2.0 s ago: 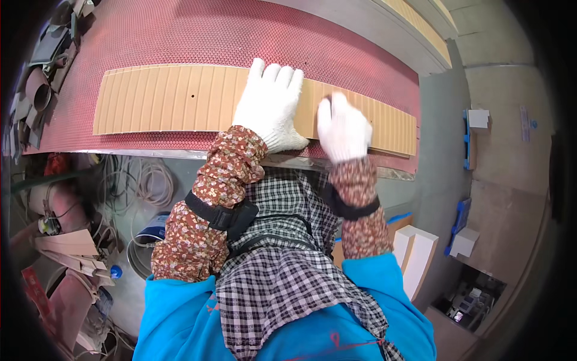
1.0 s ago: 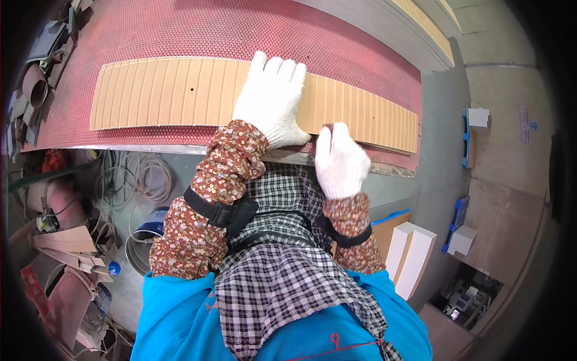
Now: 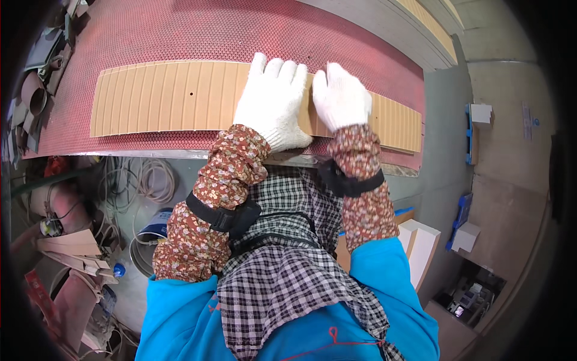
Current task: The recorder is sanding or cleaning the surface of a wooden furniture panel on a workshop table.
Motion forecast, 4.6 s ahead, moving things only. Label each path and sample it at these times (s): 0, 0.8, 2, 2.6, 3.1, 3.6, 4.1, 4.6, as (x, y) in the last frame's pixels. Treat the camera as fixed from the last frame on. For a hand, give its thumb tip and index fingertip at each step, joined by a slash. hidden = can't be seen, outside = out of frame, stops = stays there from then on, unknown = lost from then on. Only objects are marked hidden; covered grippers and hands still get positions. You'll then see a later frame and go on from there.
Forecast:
long grooved wooden panel: (295, 102) (293, 101) (290, 98) (344, 108) (356, 114) (345, 113) stops
small piece of reddish sandpaper: (324, 72) (322, 79) (337, 147) (338, 150) (363, 139) (365, 121) (366, 96) (369, 96)
left hand: (305, 127)/(299, 65) (308, 127)/(298, 66) (269, 130)/(280, 68) (318, 133)/(333, 77) (319, 137)/(327, 73) (305, 134)/(303, 72) (309, 132)/(307, 71) (312, 131)/(309, 72)
right hand: (319, 73)/(327, 80) (319, 81)/(326, 87) (333, 148)/(337, 154) (336, 153)/(341, 153) (359, 142)/(364, 144) (363, 122)/(366, 127) (366, 97)/(369, 104) (367, 96)/(370, 100)

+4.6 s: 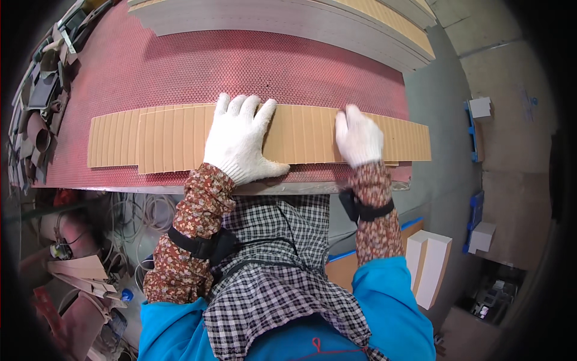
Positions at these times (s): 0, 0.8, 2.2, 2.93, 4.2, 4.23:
small piece of reddish sandpaper: (343, 112) (346, 164) (337, 130) (338, 157) (327, 127) (327, 137)
right hand: (340, 113)/(346, 116) (339, 166)/(346, 169) (334, 130)/(340, 133) (334, 160)/(340, 164) (326, 126)/(332, 127) (325, 137)/(331, 137)

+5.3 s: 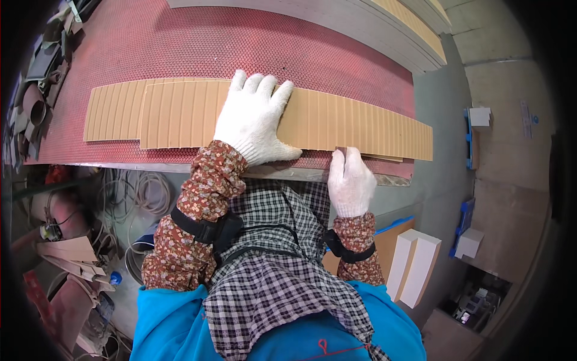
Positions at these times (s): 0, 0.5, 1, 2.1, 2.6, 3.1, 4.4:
small piece of reddish sandpaper: (342, 150) (332, 141) (333, 89) (332, 101) (329, 155) (324, 128) (324, 93)
right hand: (337, 152)/(342, 155) (329, 143)/(335, 145) (330, 91)/(338, 96) (330, 104)/(335, 108) (323, 157)/(329, 160) (321, 129)/(325, 132) (322, 94)/(330, 101)

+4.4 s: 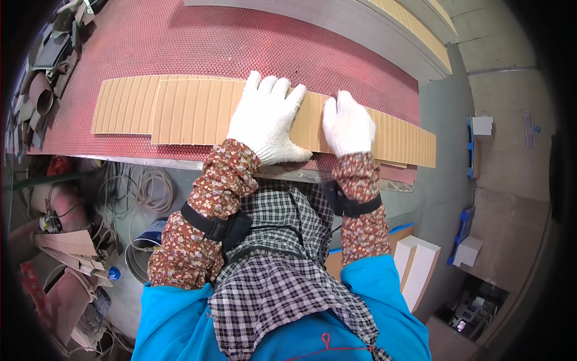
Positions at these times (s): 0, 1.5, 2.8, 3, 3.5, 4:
small piece of reddish sandpaper: (334, 97) (325, 153) (326, 119) (330, 86) (324, 144) (329, 84)
right hand: (331, 99)/(338, 106) (321, 156)/(327, 159) (322, 118)/(328, 122) (326, 87)/(333, 94) (323, 143)/(326, 147) (326, 86)/(332, 93)

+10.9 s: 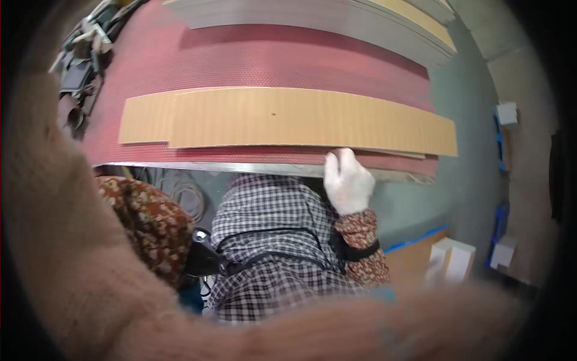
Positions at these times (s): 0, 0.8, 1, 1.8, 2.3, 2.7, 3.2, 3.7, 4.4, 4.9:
long grooved wooden panel: (341, 120) (341, 120) (341, 120) (351, 125) (367, 128) stops
small piece of reddish sandpaper: (334, 152) (339, 152) (327, 152) (331, 159) (353, 159) (356, 152) (353, 102) (355, 131) (357, 153) (351, 151)
right hand: (333, 156)/(340, 162) (333, 155)/(340, 158) (329, 157)/(334, 160) (330, 161)/(337, 164) (348, 161)/(353, 165) (353, 154)/(359, 160) (350, 104)/(358, 109) (352, 130)/(359, 133) (351, 150)/(357, 153) (346, 154)/(352, 158)

